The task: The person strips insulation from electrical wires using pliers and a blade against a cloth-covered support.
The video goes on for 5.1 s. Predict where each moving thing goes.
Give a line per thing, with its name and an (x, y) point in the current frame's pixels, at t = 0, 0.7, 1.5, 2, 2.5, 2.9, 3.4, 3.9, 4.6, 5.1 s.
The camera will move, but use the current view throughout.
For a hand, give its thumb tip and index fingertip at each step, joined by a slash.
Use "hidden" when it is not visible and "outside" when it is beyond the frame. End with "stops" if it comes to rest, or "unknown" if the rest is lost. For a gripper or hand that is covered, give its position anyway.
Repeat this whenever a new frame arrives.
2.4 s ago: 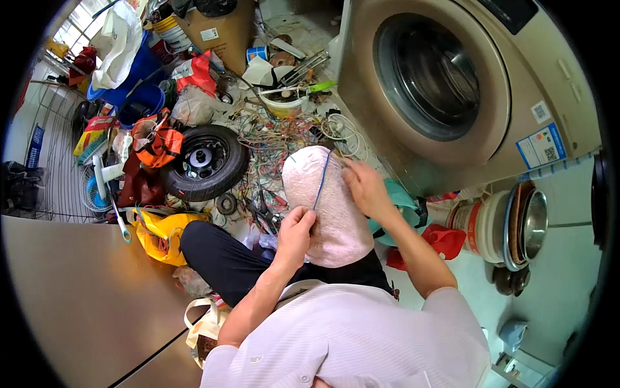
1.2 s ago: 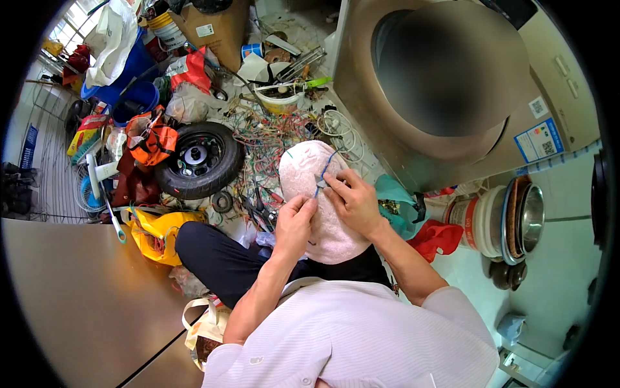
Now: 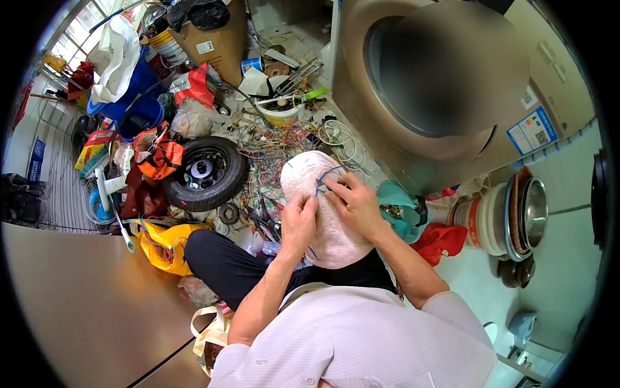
blue insulated wire: (318, 185) (319, 191) (324, 177) (322, 185) (320, 200) (317, 212) (311, 229) (304, 239) (283, 239) (280, 240)
left hand: (315, 198)/(316, 207) (310, 227)/(312, 236) (318, 198)/(317, 210) (315, 215)/(313, 227) (312, 239)/(309, 246) (308, 259)/(305, 261) (294, 283)/(293, 286) (287, 292)/(285, 294) (271, 277)/(274, 285) (283, 250)/(285, 249)

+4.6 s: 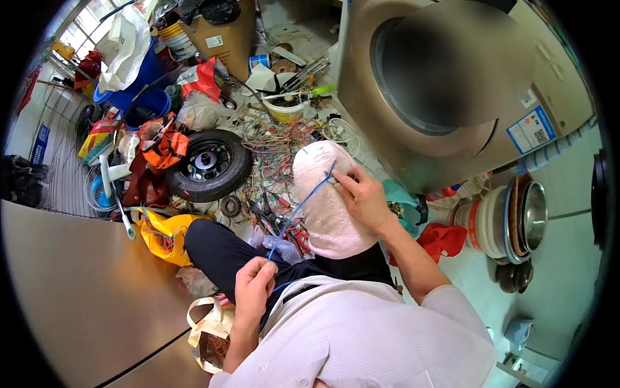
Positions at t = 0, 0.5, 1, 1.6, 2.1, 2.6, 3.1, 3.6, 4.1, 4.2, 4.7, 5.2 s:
blue insulated wire: (286, 226) (283, 227) (309, 191) (321, 195) (319, 183) (326, 183) (327, 179) (326, 178) (327, 182) (326, 187) (329, 185) (332, 176)
small metal utility knife: (337, 178) (337, 179) (340, 180) (343, 179) (341, 179) (341, 180) (345, 190) (340, 180) (340, 179) (341, 174) (342, 184) (353, 176)
left hand: (272, 264)/(275, 273) (286, 237)/(288, 236) (315, 192)/(311, 192) (323, 198)/(320, 194) (327, 198)/(315, 181) (327, 188)/(321, 172) (320, 183)/(317, 185) (320, 182)/(317, 191) (322, 189)/(321, 199) (319, 196)/(321, 205) (323, 186)/(327, 195) (326, 179)/(325, 185)
right hand: (339, 188)/(336, 173) (340, 188)/(336, 174) (341, 190)/(338, 174) (343, 189)/(342, 172) (341, 189)/(340, 173) (342, 190)/(339, 174) (350, 198)/(346, 182) (342, 189)/(339, 175) (341, 188)/(339, 173) (342, 187)/(341, 172) (345, 193)/(341, 177) (354, 186)/(354, 169)

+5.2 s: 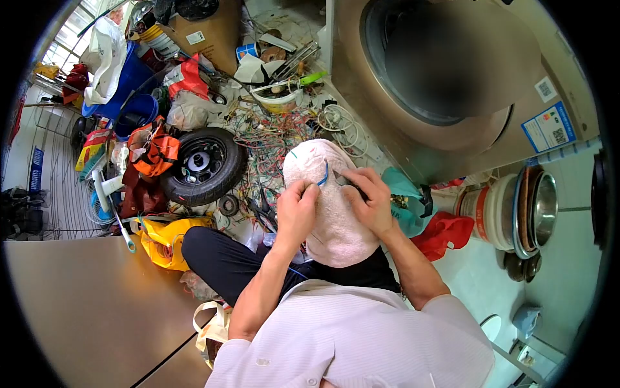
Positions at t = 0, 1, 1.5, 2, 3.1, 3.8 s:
blue insulated wire: (322, 181) (317, 182) (320, 190) (318, 186) (308, 215) (230, 224)
small metal utility knife: (345, 180) (331, 183) (339, 184) (329, 184) (330, 187) (303, 227)
left hand: (314, 186)/(315, 190) (311, 190)/(312, 198) (312, 198)/(314, 204) (312, 193)/(311, 198) (304, 225)/(305, 233) (149, 176)/(156, 181)
right hand: (347, 191)/(346, 173) (333, 190)/(331, 176) (340, 195)/(337, 177) (335, 194)/(329, 180) (335, 199)/(333, 182) (291, 251)/(285, 251)

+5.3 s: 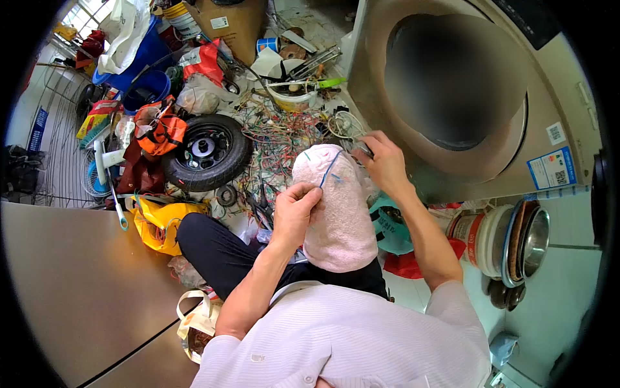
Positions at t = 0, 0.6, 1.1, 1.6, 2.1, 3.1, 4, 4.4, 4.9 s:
blue insulated wire: (326, 174) (330, 175) (332, 179) (327, 194) (333, 185) (333, 188) (347, 205) (351, 193) (339, 174)
small metal utility knife: (363, 149) (337, 181) (336, 192) (340, 190) (341, 191) (341, 194) (369, 185) (388, 157) (378, 132)
left hand: (318, 188)/(323, 192) (320, 195)/(321, 195) (321, 196)/(323, 202) (316, 218)/(315, 221) (327, 205)/(322, 205) (320, 211)/(318, 211) (345, 217)/(342, 217) (337, 219)/(334, 221) (326, 201)/(325, 209)
right hand: (360, 153)/(361, 140) (340, 193)/(340, 177) (340, 203)/(339, 186) (340, 202)/(340, 187) (344, 201)/(343, 187) (340, 203)/(342, 188) (350, 189)/(351, 194) (369, 155)/(367, 161) (362, 128)/(359, 133)

